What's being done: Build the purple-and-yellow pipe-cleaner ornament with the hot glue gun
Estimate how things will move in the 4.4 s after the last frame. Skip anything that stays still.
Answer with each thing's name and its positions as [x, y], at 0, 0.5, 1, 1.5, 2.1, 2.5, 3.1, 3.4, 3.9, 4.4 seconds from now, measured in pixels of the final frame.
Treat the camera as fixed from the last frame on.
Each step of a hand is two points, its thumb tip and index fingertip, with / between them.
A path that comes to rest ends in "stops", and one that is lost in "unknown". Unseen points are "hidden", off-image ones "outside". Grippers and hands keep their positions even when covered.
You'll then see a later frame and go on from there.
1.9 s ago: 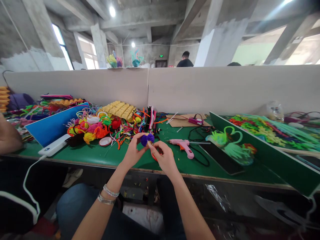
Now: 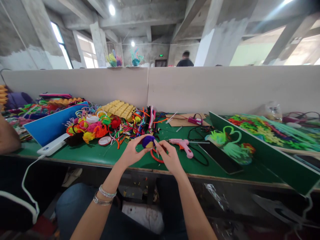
right hand: [156, 144]/[157, 152] [155, 144]/[155, 152] [155, 144]/[155, 152] [155, 145]/[155, 151] [155, 145]/[155, 152] [155, 145]/[155, 152] [154, 146]/[155, 153] [154, 146]/[155, 155] [158, 144]/[157, 155] [150, 148]/[153, 154]

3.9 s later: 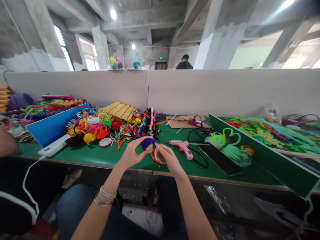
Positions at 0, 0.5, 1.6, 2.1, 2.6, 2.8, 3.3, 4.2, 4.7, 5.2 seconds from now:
purple-and-yellow pipe-cleaner ornament: [149, 145] [148, 144] [148, 145] [149, 146] [145, 144] [145, 143] [144, 141] [153, 142] [151, 138] [144, 139]
left hand: [150, 152]/[150, 138] [150, 151]/[150, 138] [151, 151]/[149, 139] [151, 151]/[152, 139] [149, 149]/[145, 137] [148, 147]/[145, 136] [148, 147]/[145, 133] [152, 150]/[147, 134] [150, 146]/[147, 132] [143, 141]/[142, 130]
right hand: [158, 146]/[157, 156] [150, 149]/[154, 155] [154, 146]/[156, 154] [159, 145]/[163, 155] [159, 144]/[161, 146] [158, 145]/[160, 145] [156, 147]/[158, 138] [159, 142]/[156, 138] [155, 144]/[156, 135] [147, 151]/[144, 143]

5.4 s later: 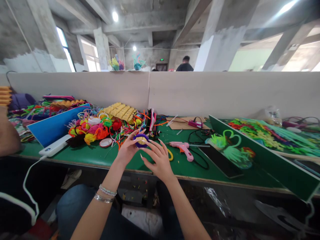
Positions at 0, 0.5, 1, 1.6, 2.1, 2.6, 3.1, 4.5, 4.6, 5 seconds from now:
purple-and-yellow pipe-cleaner ornament: [141, 140] [146, 147] [157, 143] [151, 141] [159, 143] [147, 141] [147, 142] [156, 143] stops
left hand: [138, 140]/[140, 129] [143, 145]/[146, 131] [150, 150]/[152, 138] [150, 147]/[150, 139] [152, 150]/[148, 138] [150, 149]/[146, 134] [149, 152]/[147, 135] [150, 152]/[150, 133] [152, 152]/[149, 135] [153, 152]/[150, 141]
right hand: [144, 156]/[141, 149] [145, 154]/[151, 139] [158, 147]/[157, 139] [157, 148]/[161, 134] [154, 148]/[163, 138] [152, 150]/[164, 136] [156, 150]/[161, 134] [154, 148]/[160, 134] [155, 147]/[161, 135] [152, 147]/[159, 138]

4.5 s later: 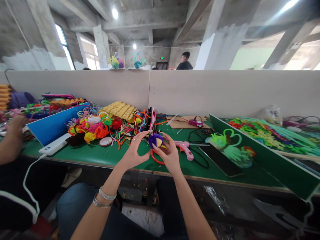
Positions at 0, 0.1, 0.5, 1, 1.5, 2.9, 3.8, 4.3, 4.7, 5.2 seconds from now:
purple-and-yellow pipe-cleaner ornament: [156, 142] [158, 141] [157, 142] [155, 144] [151, 141] [144, 138] stops
pink hot glue gun: [183, 147] [183, 147] [183, 147] [183, 147] [183, 147] [188, 141] [170, 136] [164, 138] stops
left hand: [150, 150]/[150, 132] [152, 151]/[150, 134] [153, 151]/[151, 140] [154, 152]/[153, 139] [153, 149]/[150, 134] [136, 138]/[145, 135] [148, 143]/[142, 132] [147, 144]/[143, 133] unknown
right hand: [155, 147]/[161, 133] [155, 146]/[161, 134] [153, 146]/[159, 137] [153, 145]/[157, 142] [154, 146]/[156, 146] [184, 145]/[189, 149] [168, 144]/[175, 139] [165, 145]/[169, 139] stops

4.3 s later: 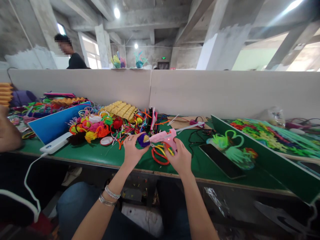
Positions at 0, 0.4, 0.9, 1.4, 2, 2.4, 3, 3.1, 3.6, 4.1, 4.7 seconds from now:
purple-and-yellow pipe-cleaner ornament: [143, 140] [144, 140] [144, 140] [143, 140] [144, 140] [144, 140] [147, 140] [147, 140] [147, 141] [149, 143] [150, 143]
pink hot glue gun: [166, 138] [166, 138] [167, 138] [168, 138] [169, 137] [172, 136] [176, 136] [176, 136] [177, 136] [180, 136] [182, 136]
right hand: [166, 145]/[171, 139] [167, 146]/[171, 140] [168, 146]/[172, 141] [169, 145]/[172, 140] [171, 145]/[173, 140] [173, 144]/[176, 139] [176, 144]/[181, 139] [177, 144]/[181, 139] [177, 144]/[181, 139] [179, 143]/[183, 139] [180, 143]/[186, 139]

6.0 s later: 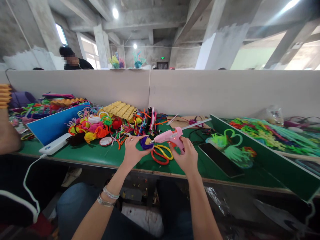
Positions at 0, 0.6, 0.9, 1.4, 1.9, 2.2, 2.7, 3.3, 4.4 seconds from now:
purple-and-yellow pipe-cleaner ornament: [146, 143] [146, 143] [147, 143] [138, 136] [123, 131] [131, 134] [119, 130] [103, 130] [128, 133]
pink hot glue gun: [171, 137] [168, 137] [171, 136] [180, 139] [183, 146] [180, 145] stops
left hand: [151, 148]/[147, 137] [150, 149]/[146, 138] [150, 148]/[146, 137] [143, 139]/[136, 132] [129, 131]/[123, 129] [135, 135]/[130, 130] [124, 129]/[120, 127] [106, 127]/[105, 127] [132, 133]/[129, 129]
right hand: [170, 144]/[176, 139] [170, 145]/[173, 140] [170, 143]/[177, 140] [177, 144]/[185, 142] [180, 147]/[188, 145] [151, 145]/[155, 129] [161, 131]/[160, 132] [189, 125]/[189, 126] [155, 131]/[157, 130]

